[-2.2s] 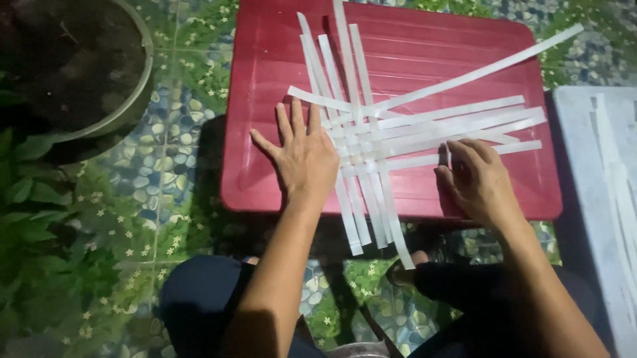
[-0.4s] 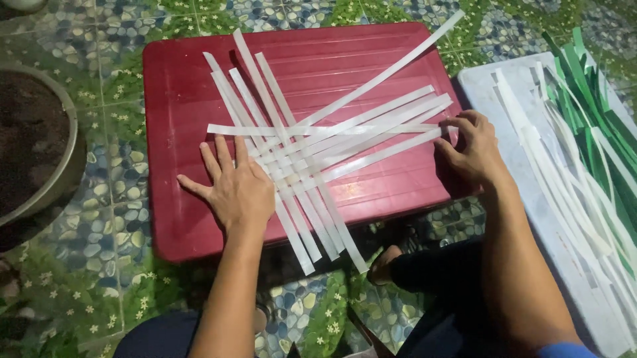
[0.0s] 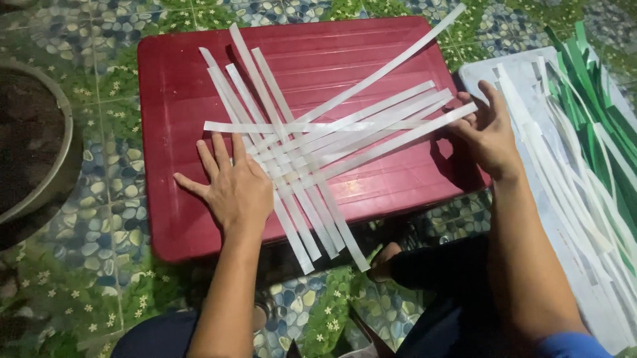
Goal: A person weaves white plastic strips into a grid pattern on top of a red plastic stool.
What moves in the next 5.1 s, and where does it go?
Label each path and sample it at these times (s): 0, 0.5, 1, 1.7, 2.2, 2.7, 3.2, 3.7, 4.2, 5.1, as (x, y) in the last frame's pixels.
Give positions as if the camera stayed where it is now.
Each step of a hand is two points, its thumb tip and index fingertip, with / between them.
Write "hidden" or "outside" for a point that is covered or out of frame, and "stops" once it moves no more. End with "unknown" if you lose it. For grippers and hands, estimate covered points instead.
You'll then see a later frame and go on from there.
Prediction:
white plastic strip: (320, 127) (316, 124) (315, 133) (316, 146) (312, 144) (312, 143) (311, 139) (308, 139) (309, 138) (300, 118)
right hand: (453, 124)/(483, 86) (418, 146)/(464, 98) (366, 219)/(366, 198) (385, 193)/(382, 183) (323, 158)/(319, 154) (323, 155)/(322, 149) (312, 151)/(317, 144) (314, 149)/(324, 145) (308, 154)/(322, 146) (308, 158)/(295, 127)

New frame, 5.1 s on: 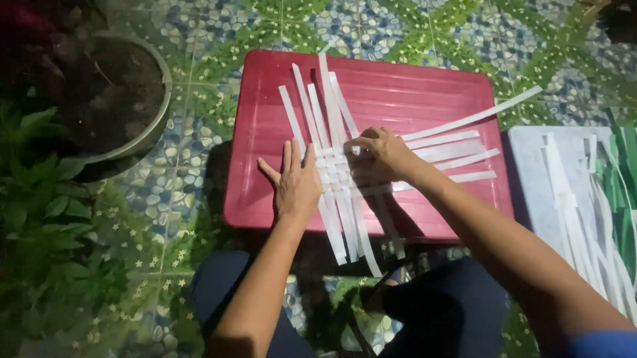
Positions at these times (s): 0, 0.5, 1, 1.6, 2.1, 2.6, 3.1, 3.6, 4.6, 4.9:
white plastic strip: (356, 139) (355, 142) (354, 144) (353, 145) (352, 144) (352, 143) (353, 143) (364, 161) (366, 169) (365, 167)
left hand: (312, 167)/(311, 146) (315, 164)/(315, 146) (318, 165)/(321, 155) (317, 169)/(323, 162) stops
right hand: (354, 174)/(350, 145) (355, 173)/(347, 150) (357, 177)/(348, 153) (369, 204)/(345, 150) (368, 197)/(345, 151) (369, 196)/(348, 154) (365, 199)/(349, 152) (380, 191)/(380, 149) (370, 220)/(374, 201) (383, 200)/(378, 164)

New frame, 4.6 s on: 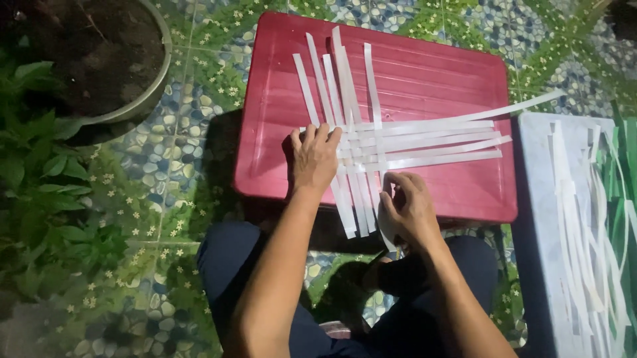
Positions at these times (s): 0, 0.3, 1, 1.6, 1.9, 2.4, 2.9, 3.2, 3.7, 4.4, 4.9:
white plastic strip: (380, 144) (380, 142) (378, 130) (377, 134) (370, 133) (367, 128) (369, 132) stops
left hand: (329, 145)/(338, 135) (329, 145)/(339, 135) (353, 127)/(348, 102) (359, 134)/(353, 105) (361, 134)/(358, 104) (361, 131)/(361, 105) stops
right hand: (381, 196)/(386, 177) (395, 176)/(394, 140) (387, 178)/(377, 123) (386, 178)/(371, 118) (380, 178)/(367, 121) (375, 180)/(364, 122) (377, 179)/(364, 121) (375, 182)/(362, 122) (370, 184)/(358, 126) (363, 187)/(361, 126) (370, 191)/(362, 124)

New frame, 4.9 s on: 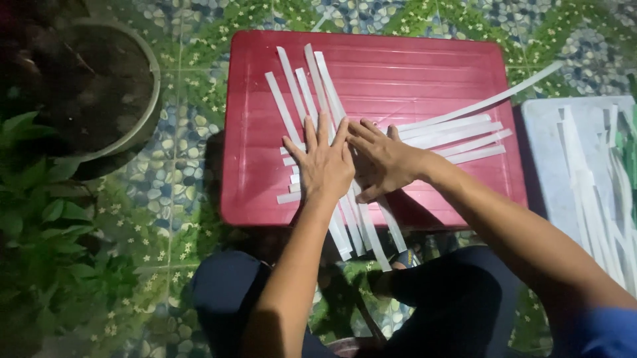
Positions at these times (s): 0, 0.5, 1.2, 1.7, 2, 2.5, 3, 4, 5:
white plastic strip: (353, 149) (352, 148) (356, 152) (355, 153) (352, 151) (373, 163) stops
white plastic strip: hidden hidden hidden hidden hidden hidden outside outside (520, 220)
left hand: (345, 147)/(346, 119) (342, 148)/(346, 119) (347, 145)/(346, 119) (346, 145)/(346, 120) (344, 144)/(345, 118) (330, 159)/(331, 133) (350, 149)/(349, 117) (352, 150)/(350, 115) (399, 168)/(411, 159)
right hand: (359, 208)/(346, 137) (351, 209)/(346, 141) (363, 203)/(345, 136) (373, 192)/(350, 140) (365, 192)/(348, 141) (361, 202)/(355, 140) (631, 284)/outside outside (512, 204)/(512, 193)

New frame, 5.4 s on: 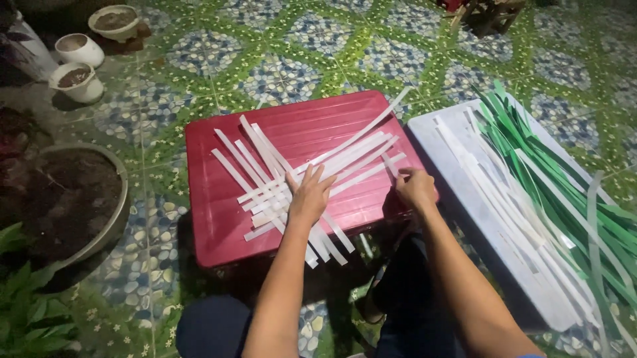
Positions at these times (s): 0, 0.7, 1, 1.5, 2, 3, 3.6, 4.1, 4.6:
white plastic strip: (408, 191) (380, 201) (377, 203) (368, 206) (360, 206) (382, 245) (361, 203) (376, 252) (364, 247)
left hand: (330, 187)/(336, 178) (323, 186)/(330, 175) (322, 187)/(329, 175) (312, 184)/(312, 173) (314, 189)/(310, 174) (314, 184)/(308, 170) (315, 184)/(308, 170) (317, 190)/(327, 178) (317, 188)/(328, 177)
right hand: (400, 179)/(400, 171) (379, 203)/(374, 191) (375, 204)/(370, 191) (360, 195)/(362, 190) (348, 200)/(347, 190) (355, 200)/(352, 188) (351, 203)/(349, 190) (346, 202)/(344, 194) (339, 163)/(335, 160)

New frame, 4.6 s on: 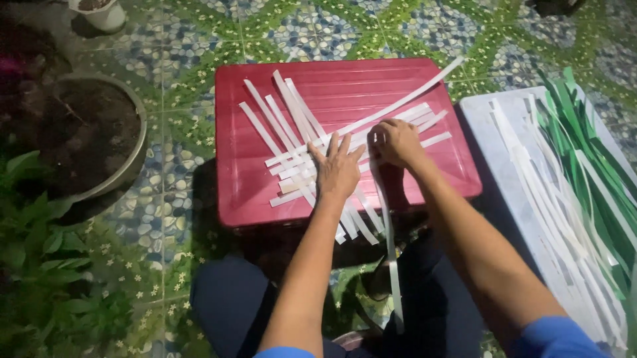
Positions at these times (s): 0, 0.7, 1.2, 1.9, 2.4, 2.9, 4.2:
white plastic strip: (389, 229) (388, 228) (386, 227) (381, 224) (380, 224) (380, 217) (383, 211)
left hand: (352, 160)/(364, 149) (350, 160)/(359, 146) (351, 159)/(351, 141) (351, 157)/(346, 139) (350, 158)/(345, 143) (344, 153)/(329, 126) (341, 154)/(318, 135)
right hand: (377, 135)/(373, 132) (375, 144)/(375, 135) (376, 145)/(372, 129) (364, 147)/(363, 135) (357, 152)/(362, 135) (351, 147)/(351, 129) (348, 155)/(333, 138)

